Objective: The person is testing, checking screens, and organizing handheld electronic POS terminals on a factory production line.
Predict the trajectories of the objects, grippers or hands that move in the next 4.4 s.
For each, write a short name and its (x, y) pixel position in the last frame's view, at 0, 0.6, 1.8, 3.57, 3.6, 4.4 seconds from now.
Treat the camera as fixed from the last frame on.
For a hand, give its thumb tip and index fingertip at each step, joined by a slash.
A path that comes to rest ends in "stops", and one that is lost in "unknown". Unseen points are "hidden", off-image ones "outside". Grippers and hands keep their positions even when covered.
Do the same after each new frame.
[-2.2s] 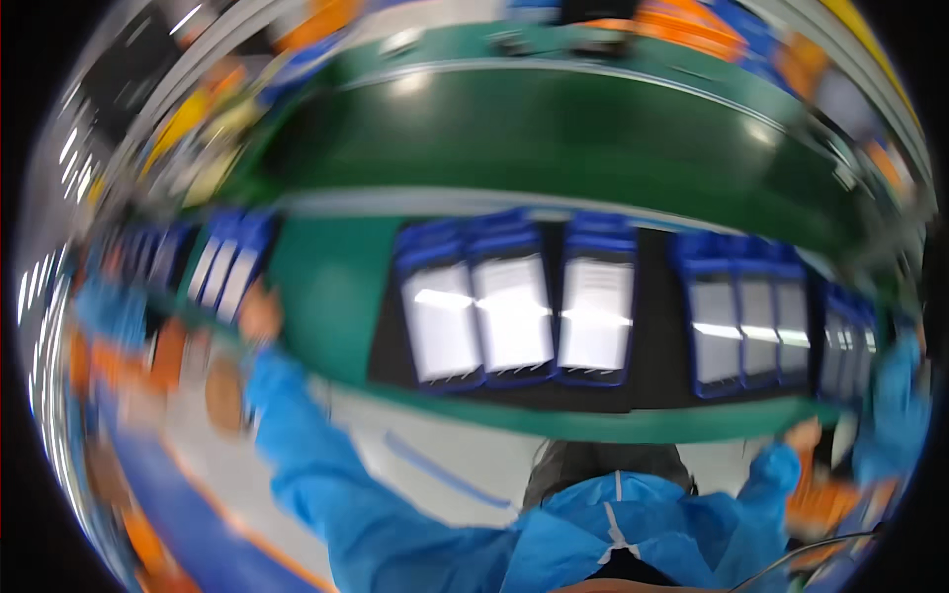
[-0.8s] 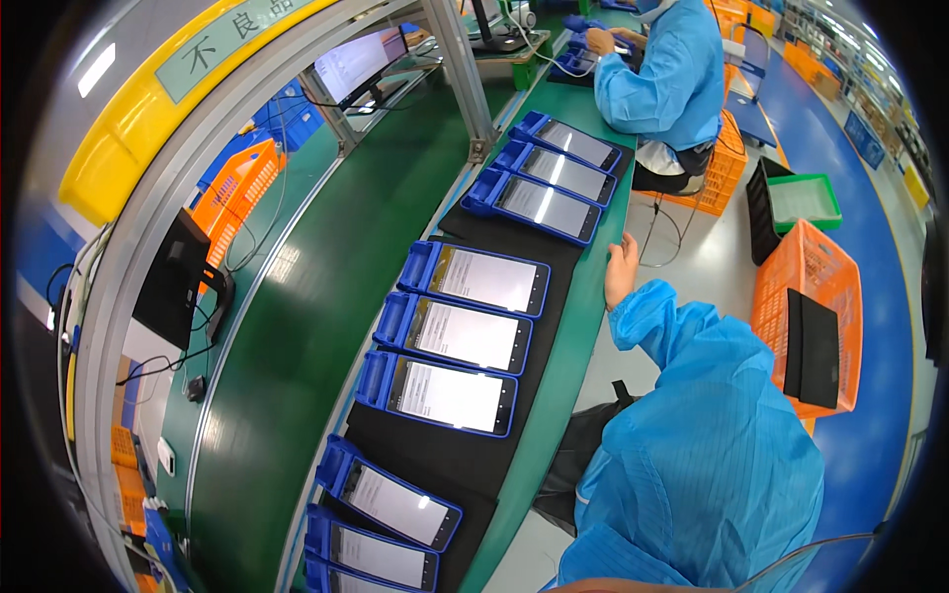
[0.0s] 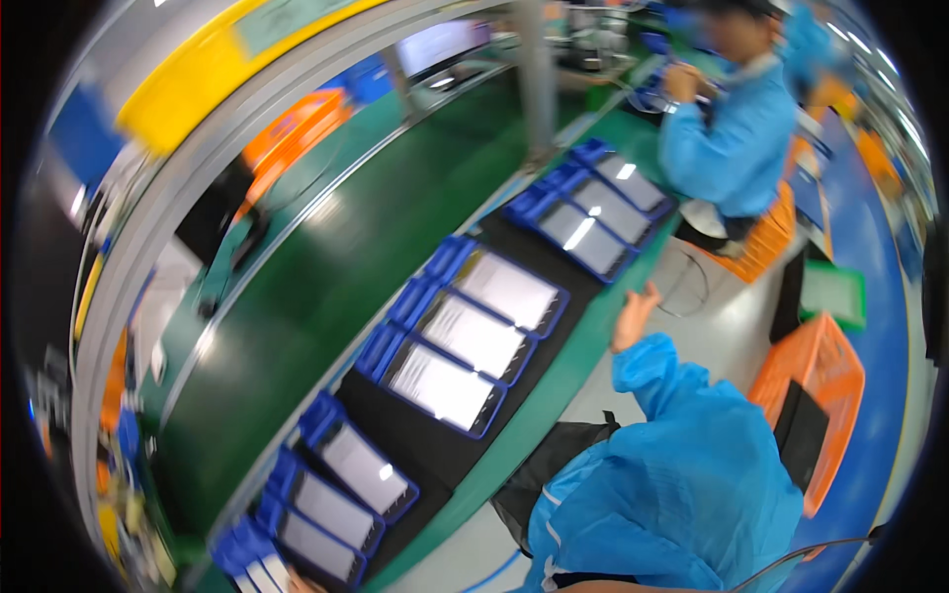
left hand: (302, 573)/(286, 564) (303, 582)/outside (269, 569)/(277, 565) (244, 564)/(255, 571) (244, 560)/(257, 570) (255, 578)/(233, 581)
right hand: (633, 292)/(650, 282) (647, 263)/(658, 259) (657, 268)/(666, 264) (662, 263)/(663, 259) stops

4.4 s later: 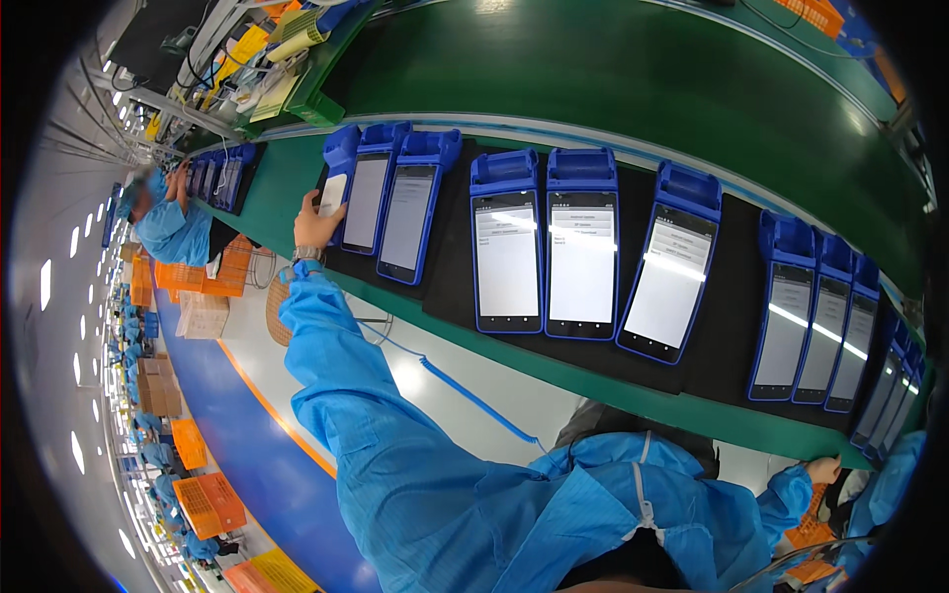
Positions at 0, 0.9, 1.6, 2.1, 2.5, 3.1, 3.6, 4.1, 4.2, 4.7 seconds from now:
left hand: (343, 204)/(315, 187) (298, 222)/(304, 209) (318, 198)/(322, 193) (327, 184)/(317, 205) (316, 194)/(333, 198) (313, 240)/(312, 214) (310, 182)/(314, 180) (337, 169)/(339, 165) (332, 171)/(332, 170) (322, 188)/(326, 177)

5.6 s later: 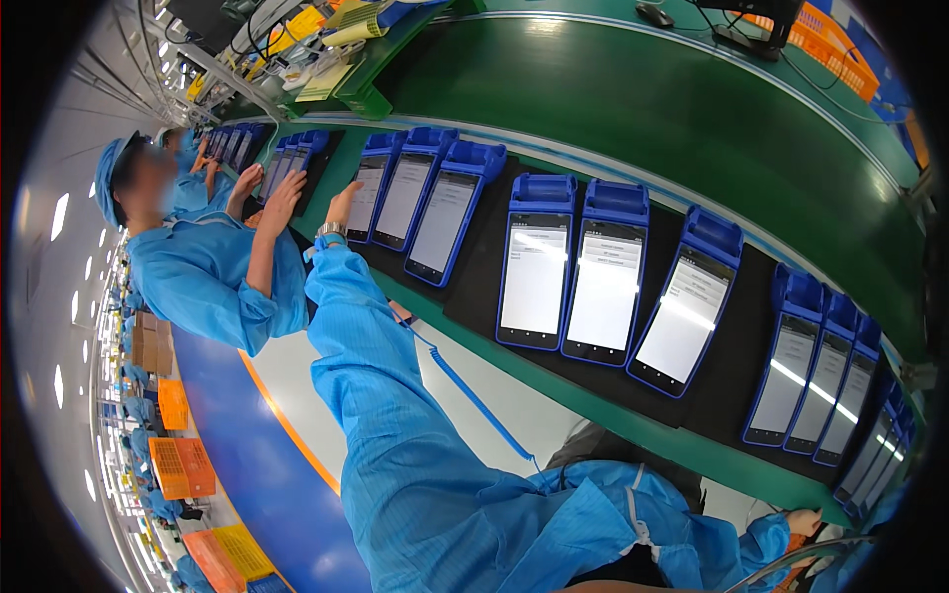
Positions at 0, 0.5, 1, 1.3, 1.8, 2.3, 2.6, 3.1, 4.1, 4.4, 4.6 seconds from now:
left hand: (353, 184)/(362, 182) (602, 153)/(615, 149) (491, 316)/(501, 299) (614, 409)/(623, 408) (616, 389)/(625, 391) (613, 379)/(616, 383) (649, 394)/(653, 397) (767, 475)/(745, 466) (678, 415)/(688, 420) (680, 414)/(691, 420) (694, 433)/(705, 423)
right hand: (822, 510)/(824, 508) (815, 495)/(817, 507) (813, 503)/(816, 512) (811, 500)/(814, 509) (811, 502)/(813, 509) (814, 501)/(816, 508) (814, 502)/(814, 514) (817, 490)/(815, 497) (815, 507)/(818, 513) stops

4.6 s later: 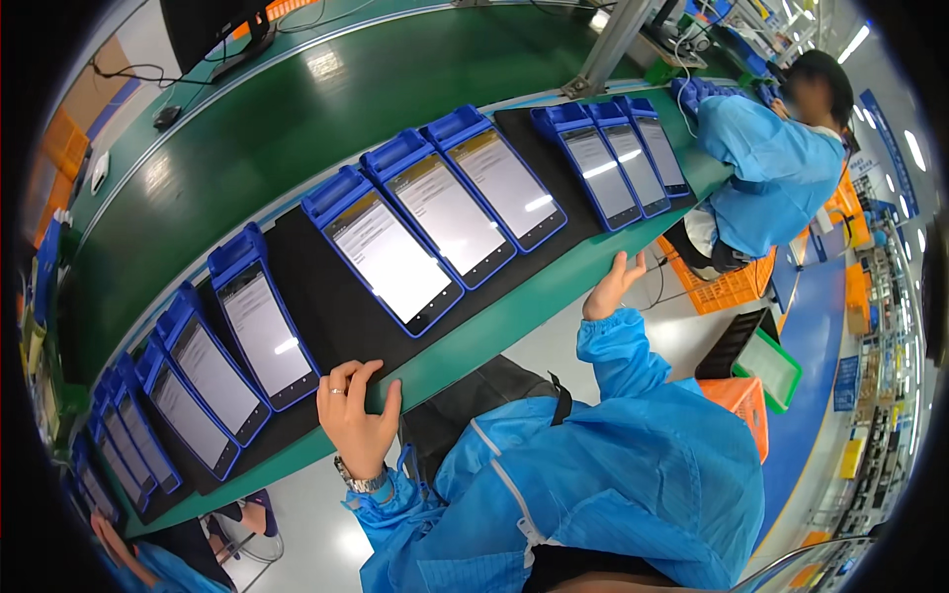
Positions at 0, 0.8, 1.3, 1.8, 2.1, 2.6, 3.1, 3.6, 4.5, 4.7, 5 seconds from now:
blue POS terminal with white back: (261, 319) (261, 319) (261, 319) (261, 319) (261, 319) (261, 319) (255, 319) (245, 317) (255, 340) (251, 337) (241, 320)
left hand: (386, 385)/(376, 372) (385, 378)/(373, 366) (387, 376)/(373, 365) (388, 375)/(375, 363) (388, 377)/(377, 364) (308, 392)/(245, 401) (283, 309)/(197, 297) (244, 308)/(235, 299) (205, 341)/(275, 283) (208, 324)/(256, 295) (267, 306)/(192, 301)

